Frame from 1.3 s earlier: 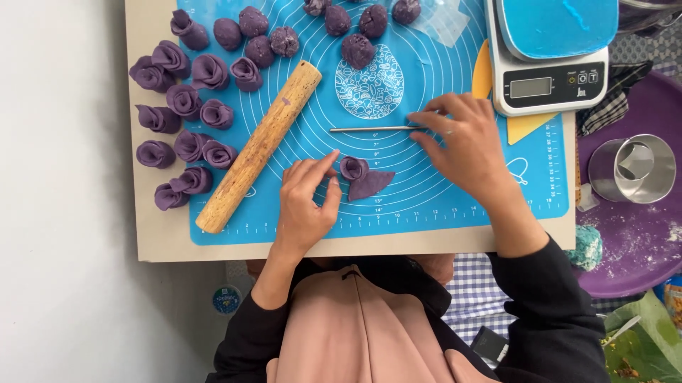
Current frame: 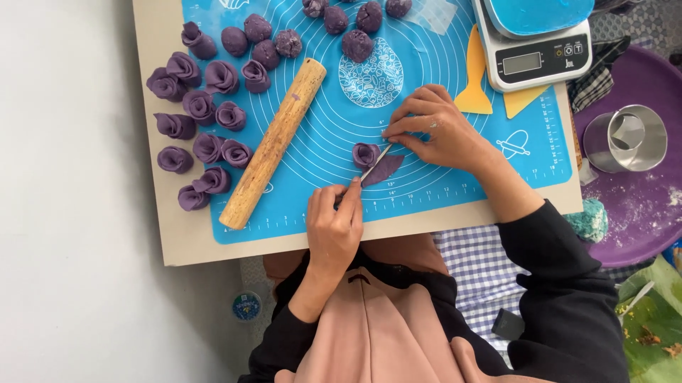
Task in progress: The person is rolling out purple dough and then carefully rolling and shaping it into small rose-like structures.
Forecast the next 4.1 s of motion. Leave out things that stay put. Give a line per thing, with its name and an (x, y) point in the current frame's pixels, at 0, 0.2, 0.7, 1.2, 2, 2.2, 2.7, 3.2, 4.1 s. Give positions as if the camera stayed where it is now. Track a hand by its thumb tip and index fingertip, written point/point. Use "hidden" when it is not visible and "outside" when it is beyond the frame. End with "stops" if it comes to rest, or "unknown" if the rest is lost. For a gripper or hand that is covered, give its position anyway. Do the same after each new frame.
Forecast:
thin metal rod: (379, 159) (379, 157) (384, 156) (384, 157) (388, 160) (388, 163) (395, 162) (399, 152) (413, 163)
left hand: (351, 189)/(357, 181) (353, 191)/(358, 183) (358, 194)/(365, 182) (359, 195)/(364, 184) (365, 193)/(371, 184) (370, 194)/(375, 187) (369, 192)/(377, 184) (363, 203)/(378, 186) (376, 198)/(385, 189)
right hand: (387, 139)/(387, 139) (387, 142)/(388, 140) (390, 149)/(388, 147) (390, 150)/(388, 146) (385, 156)/(389, 149) (387, 157)/(390, 150) (395, 162)/(396, 155) (430, 163)/(385, 155) (452, 182)/(402, 167)

